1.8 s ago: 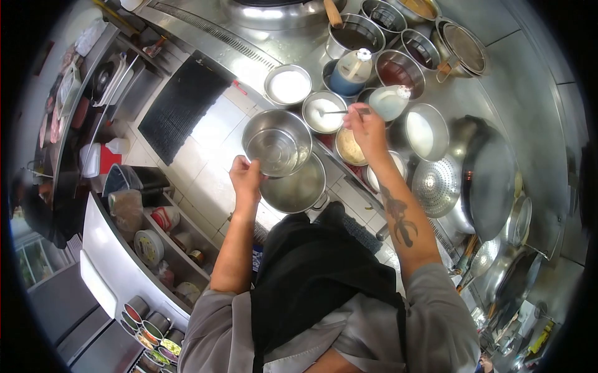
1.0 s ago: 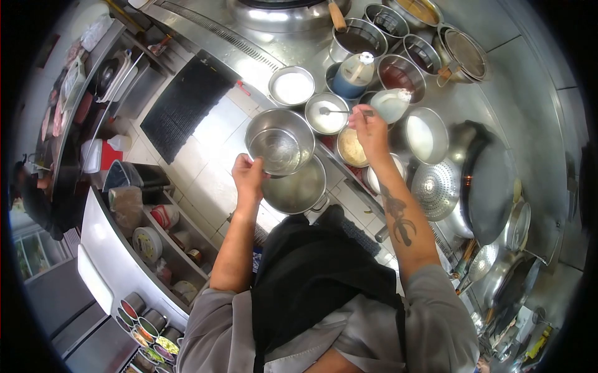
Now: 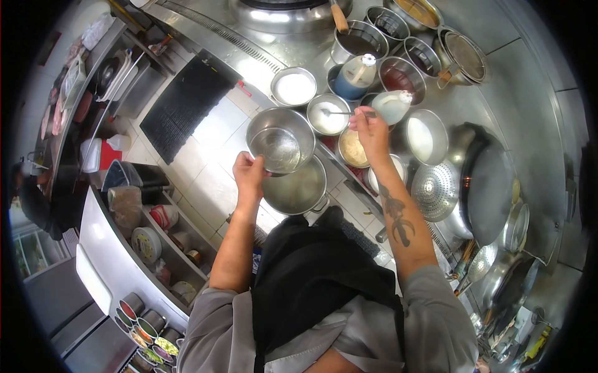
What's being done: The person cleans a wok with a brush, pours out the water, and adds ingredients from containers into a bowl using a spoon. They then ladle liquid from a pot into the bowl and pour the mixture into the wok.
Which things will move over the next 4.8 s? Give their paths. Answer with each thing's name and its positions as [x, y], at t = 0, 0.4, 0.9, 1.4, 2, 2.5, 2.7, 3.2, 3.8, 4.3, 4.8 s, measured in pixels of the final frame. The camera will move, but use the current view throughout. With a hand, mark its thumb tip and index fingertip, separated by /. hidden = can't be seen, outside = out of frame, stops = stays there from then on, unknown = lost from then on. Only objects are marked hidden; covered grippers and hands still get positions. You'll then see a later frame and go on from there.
right hand: [357, 112]/[356, 111] [376, 114]/[371, 115] [357, 114]/[356, 112] [366, 108]/[364, 106] [377, 114]/[372, 114] [357, 110]/[354, 109] [367, 113]/[363, 114] [356, 107]/[355, 106] [375, 110]/[371, 109] [359, 112]/[357, 112] [364, 108]/[363, 105]

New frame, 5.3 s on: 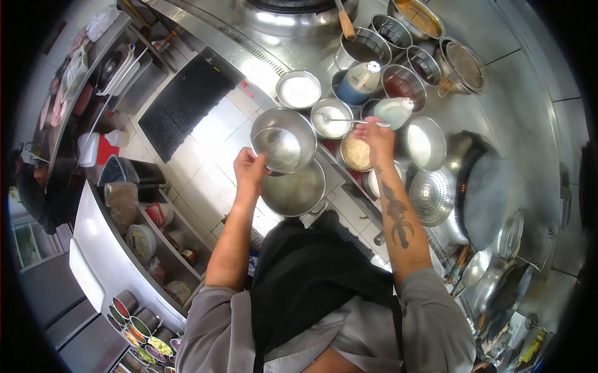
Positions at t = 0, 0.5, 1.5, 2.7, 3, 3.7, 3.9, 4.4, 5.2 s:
steel mixing bowl: [283, 141] [284, 139] [284, 142] [265, 133] [260, 128] stops
long metal spoon: [355, 121] [351, 115] [349, 117] [328, 87] [333, 87] [329, 86] [332, 82] [323, 87] [322, 87]
left hand: [265, 153]/[257, 158] [264, 152]/[257, 156] [265, 153]/[258, 159] [248, 147]/[242, 153] [244, 142]/[238, 147] stops
right hand: [369, 119]/[366, 118] [360, 114]/[358, 112] [355, 115]/[353, 113] [334, 83]/[332, 83] [349, 83]/[345, 83] [344, 81]/[341, 81] [347, 76]/[344, 77] [334, 82]/[332, 82] [331, 81]/[329, 82]

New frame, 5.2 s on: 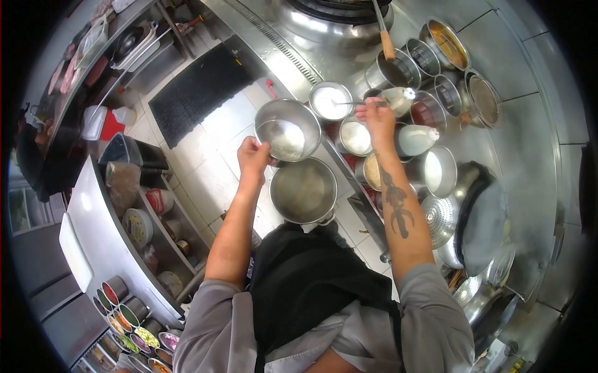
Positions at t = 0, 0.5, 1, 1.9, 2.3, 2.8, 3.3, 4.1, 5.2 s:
steel mixing bowl: [288, 131] [287, 130] [287, 131] [286, 130] [287, 130] [287, 130] [286, 132] [342, 181] [459, 142]
long metal spoon: [357, 104] [364, 98] [365, 105] [367, 104] [354, 102] [366, 106] [342, 103] hidden hidden
left hand: [269, 141]/[262, 146] [269, 141]/[262, 146] [268, 141]/[262, 146] [268, 140]/[261, 145] [268, 141]/[261, 145] [268, 141]/[261, 146] [266, 143]/[260, 148] [313, 209]/[313, 188] [453, 138]/[453, 139]
right hand: [368, 100]/[364, 100] [375, 97]/[373, 97] [379, 102]/[375, 102] [384, 100]/[379, 100] [361, 98]/[359, 98] [382, 103]/[378, 103] [347, 106]/[348, 101] [416, 213]/[435, 190] [422, 331]/[432, 325]

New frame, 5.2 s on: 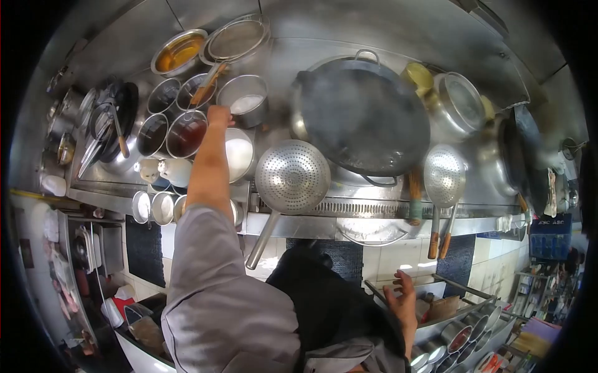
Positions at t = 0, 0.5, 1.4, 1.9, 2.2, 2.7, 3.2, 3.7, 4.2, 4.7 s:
steel mixing bowl: hidden hidden [483, 346] [483, 346] [483, 346] [483, 341] [502, 347] [468, 295] [251, 327] [176, 315]
left hand: [229, 109]/[230, 110] [257, 83]/[255, 82] [379, 326]/[378, 323] [358, 311]/[356, 307] [342, 298]/[341, 293] [346, 326]/[340, 324] [347, 333]/[343, 329] [403, 358]/[403, 336] [234, 339]/[229, 336] [181, 329]/[180, 333]
right hand: [386, 290]/[399, 272] [408, 325]/[413, 321] outside outside [457, 372]/[456, 371] [478, 347]/[474, 348] [491, 355]/[490, 357] [472, 316]/[473, 313] [281, 329]/[289, 323] [174, 251]/[166, 245]

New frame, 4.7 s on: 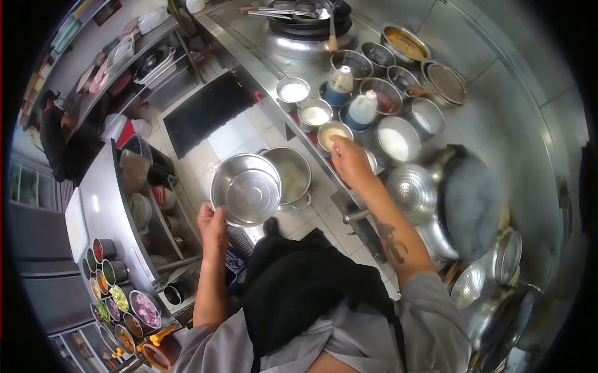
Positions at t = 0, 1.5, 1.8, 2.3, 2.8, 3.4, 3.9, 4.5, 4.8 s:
steel mixing bowl: [246, 190] [253, 104] stops
left hand: [224, 206]/[219, 208] [237, 112]/[233, 112] stops
right hand: [334, 149]/[333, 138] [315, 74]/[314, 77] [311, 80]/[310, 83] [313, 75]/[312, 78] [320, 81]/[318, 83] [308, 78]/[308, 81] [316, 74]/[315, 76] [317, 73]/[315, 75] [309, 81]/[309, 82]

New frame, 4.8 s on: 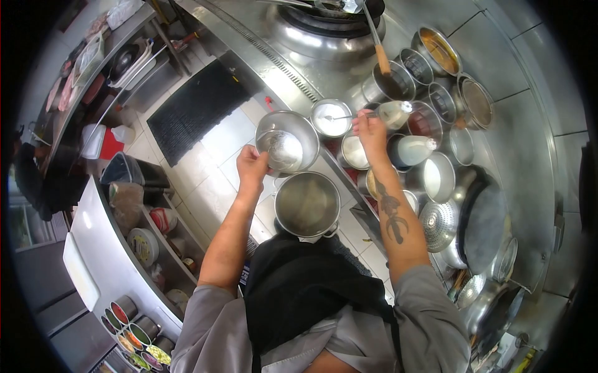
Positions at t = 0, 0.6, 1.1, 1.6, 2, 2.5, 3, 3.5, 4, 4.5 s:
long metal spoon: [351, 117] [360, 116] [359, 120] [384, 152] [382, 157] [379, 152] [393, 154] [380, 154] [379, 150] [392, 154]
steel mixing bowl: [287, 143] [286, 143] [287, 144] [299, 166] [316, 173] [319, 172] stops
left hand: [266, 153]/[260, 155] [267, 153]/[261, 155] [267, 154]/[261, 157] [277, 175]/[271, 178] [293, 181]/[288, 183] stops
right hand: [361, 114]/[358, 113] [370, 114]/[367, 113] [374, 118]/[369, 117] [391, 153]/[389, 152] [399, 157]/[394, 155] [388, 151]/[385, 148] [411, 156]/[405, 154] [393, 153]/[388, 152] [386, 151]/[385, 148] [409, 156]/[403, 154]

